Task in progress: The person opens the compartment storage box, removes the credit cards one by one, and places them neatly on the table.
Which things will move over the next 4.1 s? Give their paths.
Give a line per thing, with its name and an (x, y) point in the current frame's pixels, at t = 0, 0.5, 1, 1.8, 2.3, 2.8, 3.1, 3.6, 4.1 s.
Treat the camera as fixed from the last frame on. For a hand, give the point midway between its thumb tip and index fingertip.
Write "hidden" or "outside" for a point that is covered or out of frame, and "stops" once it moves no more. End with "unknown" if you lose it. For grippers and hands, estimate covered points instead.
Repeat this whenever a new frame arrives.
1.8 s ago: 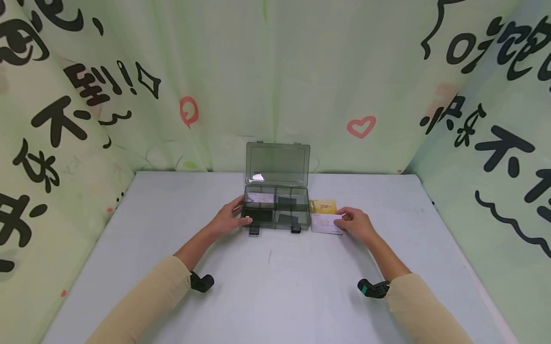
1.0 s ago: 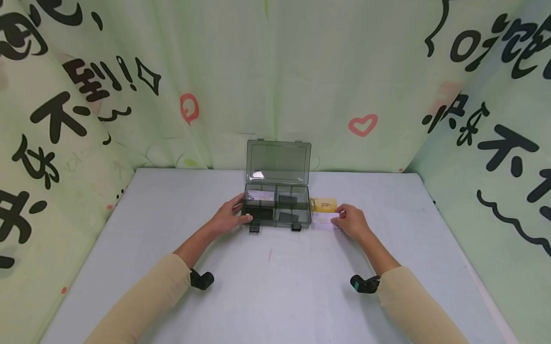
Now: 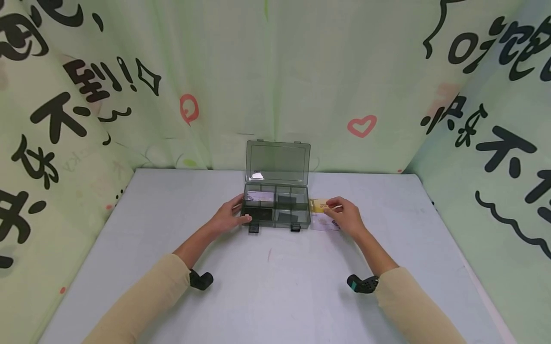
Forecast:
right hand: (332, 206) (323, 201) (312, 197) (297, 194) (291, 193) (286, 193) (284, 193) (279, 194) (277, 193)

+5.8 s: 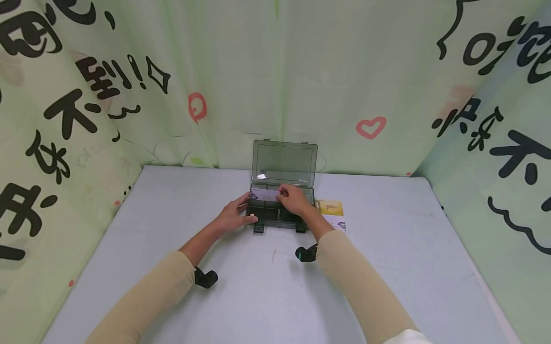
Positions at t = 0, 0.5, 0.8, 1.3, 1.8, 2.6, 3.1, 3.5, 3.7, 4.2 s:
pale lilac credit card: (266, 195) (266, 191) (270, 189) (279, 190) (288, 193) (305, 195) (313, 196) (323, 197) (328, 198) (346, 200)
right hand: (285, 195) (287, 191) (290, 190) (298, 191) (307, 192) (324, 191) (332, 193) (342, 195) (348, 195) (365, 197)

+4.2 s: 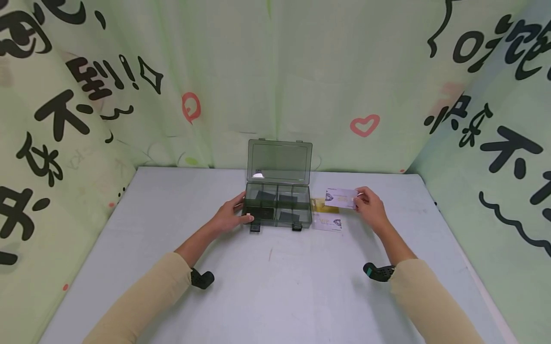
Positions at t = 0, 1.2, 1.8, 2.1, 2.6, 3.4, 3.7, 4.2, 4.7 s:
pale lilac credit card: (341, 198) (356, 204) stops
right hand: (360, 195) (372, 201) (370, 204) (370, 204) (362, 199) (332, 197) (320, 196) (301, 198) (291, 202)

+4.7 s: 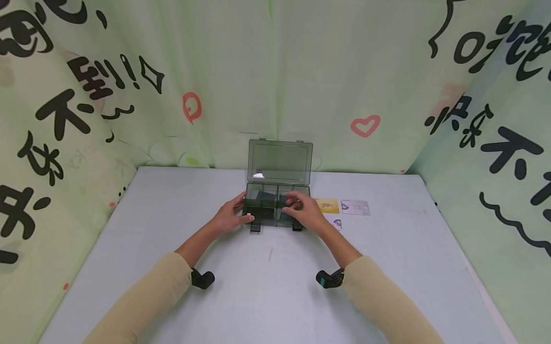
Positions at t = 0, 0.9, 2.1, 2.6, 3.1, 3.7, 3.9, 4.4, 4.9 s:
right hand: (291, 202) (279, 208) stops

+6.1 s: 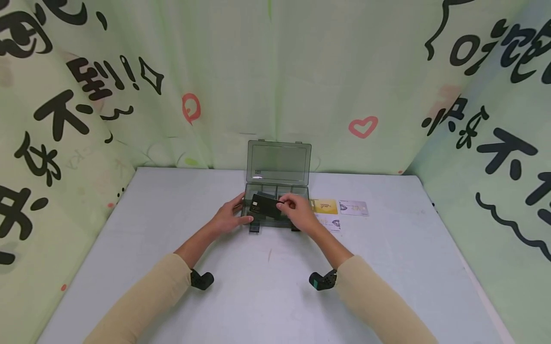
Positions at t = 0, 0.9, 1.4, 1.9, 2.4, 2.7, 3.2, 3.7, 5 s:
black credit card: (266, 205) (283, 204) (295, 207) (307, 207) (318, 210) (325, 212) (335, 215) (347, 219) (358, 225)
right hand: (285, 205) (302, 204) (314, 203) (326, 205) (337, 207) (343, 209) (352, 211) (364, 214) (372, 222)

